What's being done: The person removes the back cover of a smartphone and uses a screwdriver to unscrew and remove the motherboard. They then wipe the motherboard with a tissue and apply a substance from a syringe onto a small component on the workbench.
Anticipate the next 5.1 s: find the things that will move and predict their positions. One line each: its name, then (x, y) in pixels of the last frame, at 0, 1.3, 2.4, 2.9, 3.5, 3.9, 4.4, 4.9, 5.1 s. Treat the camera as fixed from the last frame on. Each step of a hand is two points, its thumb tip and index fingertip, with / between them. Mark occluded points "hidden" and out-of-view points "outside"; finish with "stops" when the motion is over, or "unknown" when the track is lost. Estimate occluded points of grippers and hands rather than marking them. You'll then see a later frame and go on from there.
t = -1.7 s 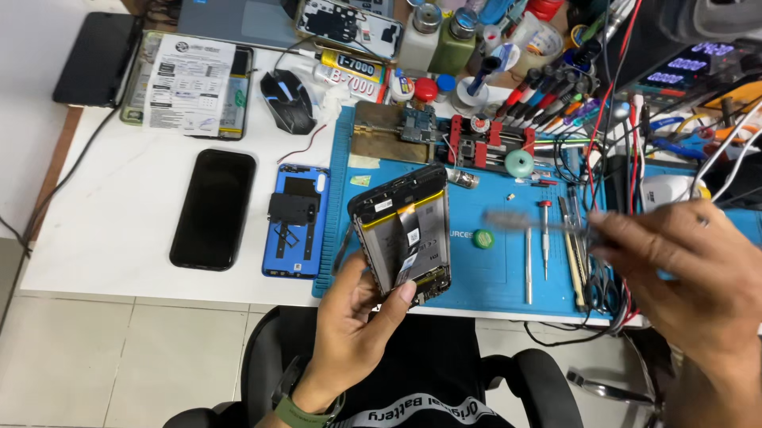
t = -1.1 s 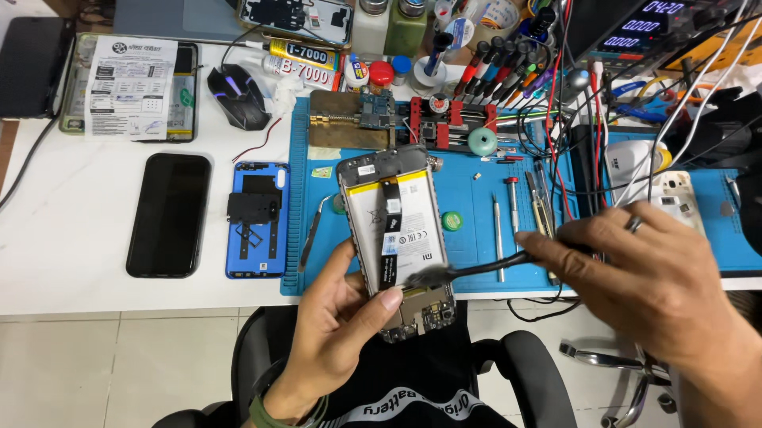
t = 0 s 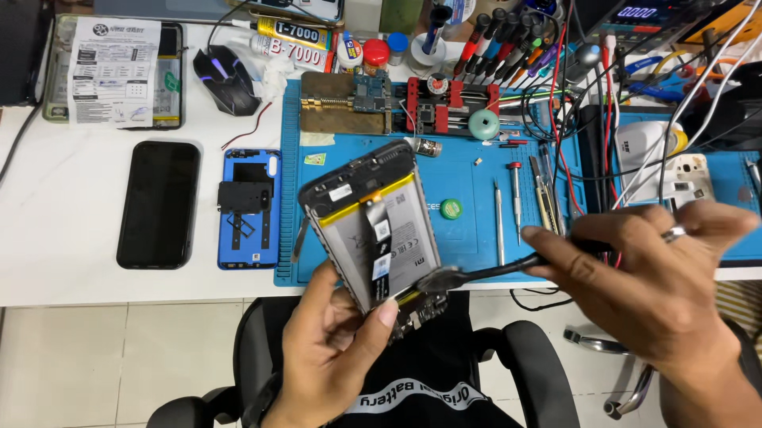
opened smartphone with exposed battery and motherboard: (375, 240) (371, 274) (353, 311) (363, 311) (394, 320) (418, 326) (499, 368) (438, 295) (432, 287)
black cleaning brush: (510, 266) (620, 258) (411, 333) (508, 312) (555, 170) (525, 174) stops
left hand: (391, 309)/(374, 255) (412, 320)/(392, 304) (379, 302)/(352, 255) (393, 297)/(380, 249) (368, 342)/(378, 314) (394, 341)/(395, 315) (460, 393)/(424, 317) (441, 348)/(409, 290) (441, 337)/(418, 301)
right hand: (537, 248)/(530, 227) (614, 272)/(609, 221) (417, 337)/(413, 288) (515, 338)/(517, 287) (549, 177)/(556, 155) (521, 208)/(528, 179) (502, 340)/(493, 290) (489, 337)/(516, 279) (487, 319)/(504, 265)

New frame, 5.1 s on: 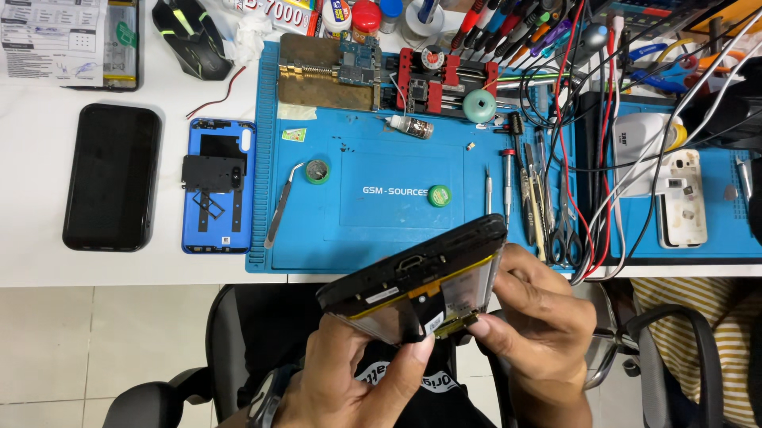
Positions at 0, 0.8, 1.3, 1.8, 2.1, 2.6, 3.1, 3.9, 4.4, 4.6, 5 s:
opened smartphone with exposed battery and motherboard: (417, 289) (415, 275) (429, 274) (418, 255) (411, 241) (412, 240) (402, 238) (398, 245) stops
left hand: (424, 344)/(401, 305) (429, 324)/(376, 263) (425, 321)/(378, 277) (433, 320)/(391, 255) (434, 313)/(393, 234) (435, 310)/(394, 231) (398, 273)/(384, 225) (382, 282)/(364, 233) (383, 279)/(365, 236) (385, 285)/(365, 239) (384, 285)/(365, 239)
right hand: (473, 324)/(497, 268) (473, 305)/(493, 282) (465, 290)/(482, 280) (479, 293)/(495, 316) (486, 293)/(504, 306) (463, 297)/(485, 237) (444, 291)/(451, 253) (435, 293)/(443, 251) (428, 299)/(440, 252) (426, 296)/(435, 255) (423, 299)/(434, 257)

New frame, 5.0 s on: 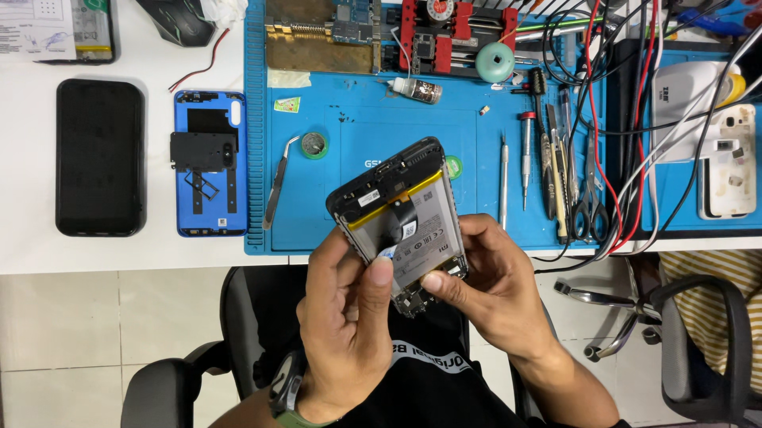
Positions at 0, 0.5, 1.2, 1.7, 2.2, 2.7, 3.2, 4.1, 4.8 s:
opened smartphone with exposed battery and motherboard: (399, 226) (396, 225) (385, 242) (421, 285) (401, 331) (392, 342) (390, 338) (389, 306) (382, 259)
left hand: (381, 273)/(360, 222) (378, 266)/(358, 219) (367, 284)/(353, 260) (417, 330)/(392, 301) (378, 323)/(393, 313) (387, 342)/(385, 325) (379, 332)/(379, 325) (382, 333)/(371, 303) (403, 262)/(367, 221)
right hand: (428, 283)/(440, 237) (409, 286)/(439, 235) (442, 266)/(428, 233) (507, 220)/(512, 152) (430, 318)/(419, 300) (439, 321)/(431, 303) (423, 320)/(428, 319) (417, 310)/(428, 328) (529, 186)/(531, 175)

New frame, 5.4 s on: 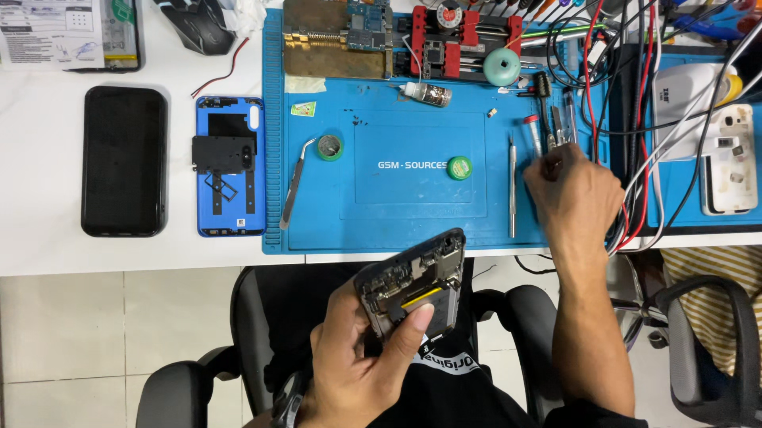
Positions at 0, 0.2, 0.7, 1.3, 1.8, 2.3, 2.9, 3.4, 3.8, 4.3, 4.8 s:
opened smartphone with exposed battery and motherboard: (417, 297) (415, 301) (414, 299) (420, 305) (422, 312) (416, 317) (419, 321) stops
silver screwdriver with red cap: (538, 152) (648, 240) (499, 367) (502, 369) (509, 369) (512, 369) (518, 376) stops
left hand: (423, 317)/(389, 279) (423, 318)/(389, 285) (427, 303)/(401, 264) (433, 310)/(405, 269) (434, 306)/(407, 270) (425, 303)/(402, 273) (428, 305)/(403, 278) (428, 305)/(402, 281) (429, 305)/(401, 279) (432, 303)/(400, 283) (436, 305)/(407, 287)
right hand: (545, 166)/(554, 166) (608, 216)/(615, 215) (512, 367)/(492, 348) (509, 369)/(487, 346) (504, 365)/(490, 340) (509, 361)/(493, 337) (512, 363)/(494, 340) (516, 367)/(498, 342) (516, 367)/(495, 342) (515, 364)/(497, 339) (534, 375)/(509, 352)

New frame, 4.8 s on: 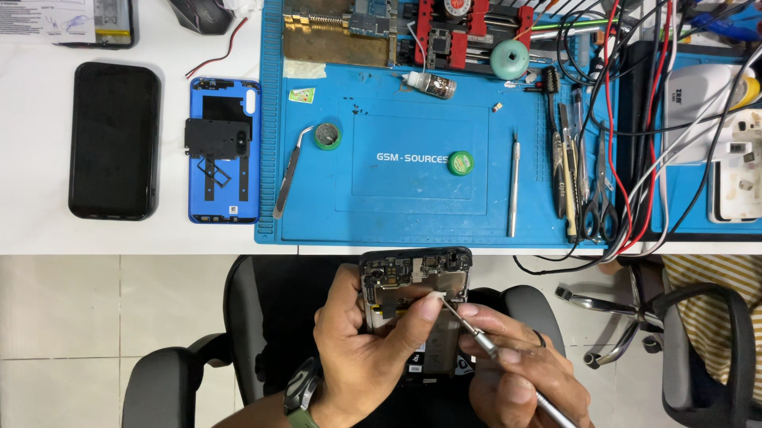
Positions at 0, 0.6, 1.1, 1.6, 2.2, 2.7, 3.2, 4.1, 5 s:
opened smartphone with exposed battery and motherboard: (417, 314) (416, 305) (425, 303) (428, 301) (418, 298) (418, 300) (418, 297) (425, 282) (426, 288)
silver screwdriver with red cap: (514, 374) (539, 393) (504, 358) (509, 343) (582, 364) (554, 323) (559, 363) (504, 296) (504, 303)
left hand: (431, 301)/(402, 281) (429, 297)/(402, 272) (440, 315)/(406, 229) (439, 309)/(396, 223) (426, 292)/(402, 246) (438, 294)/(408, 257) (437, 294)/(404, 246) (438, 299)/(401, 239) (444, 303)/(405, 243)
right hand: (529, 377)/(504, 352) (511, 330)/(522, 329) (450, 294)/(472, 281) (476, 318)/(472, 289) (638, 396)/(555, 315) (559, 299)/(506, 298) (523, 339)/(522, 326) (439, 279)/(464, 256) (460, 273)/(459, 258)

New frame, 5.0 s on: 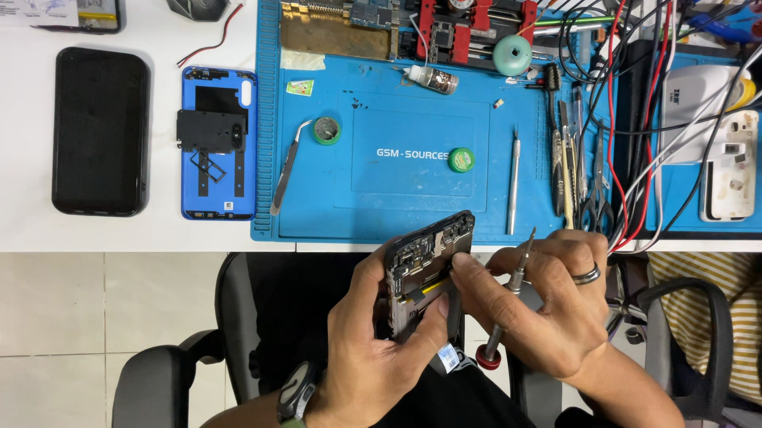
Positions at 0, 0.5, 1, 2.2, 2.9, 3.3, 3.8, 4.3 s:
silver screwdriver with red cap: (508, 303) (502, 318) (494, 320) (504, 315) (503, 317) (499, 312) (497, 310) (506, 305)
left hand: (446, 303)/(407, 242) (445, 299)/(412, 242) (440, 296)/(405, 226) (428, 293)/(409, 226) (417, 297)/(407, 232) (413, 293)/(403, 228) (438, 285)/(413, 226) (420, 289)/(403, 218)
right hand: (463, 272)/(463, 257) (463, 299)/(461, 278) (459, 301)/(457, 279) (457, 297)/(460, 278) (461, 298)/(458, 283) (459, 301)/(455, 281) (457, 301)/(454, 279) (461, 292)/(464, 267)

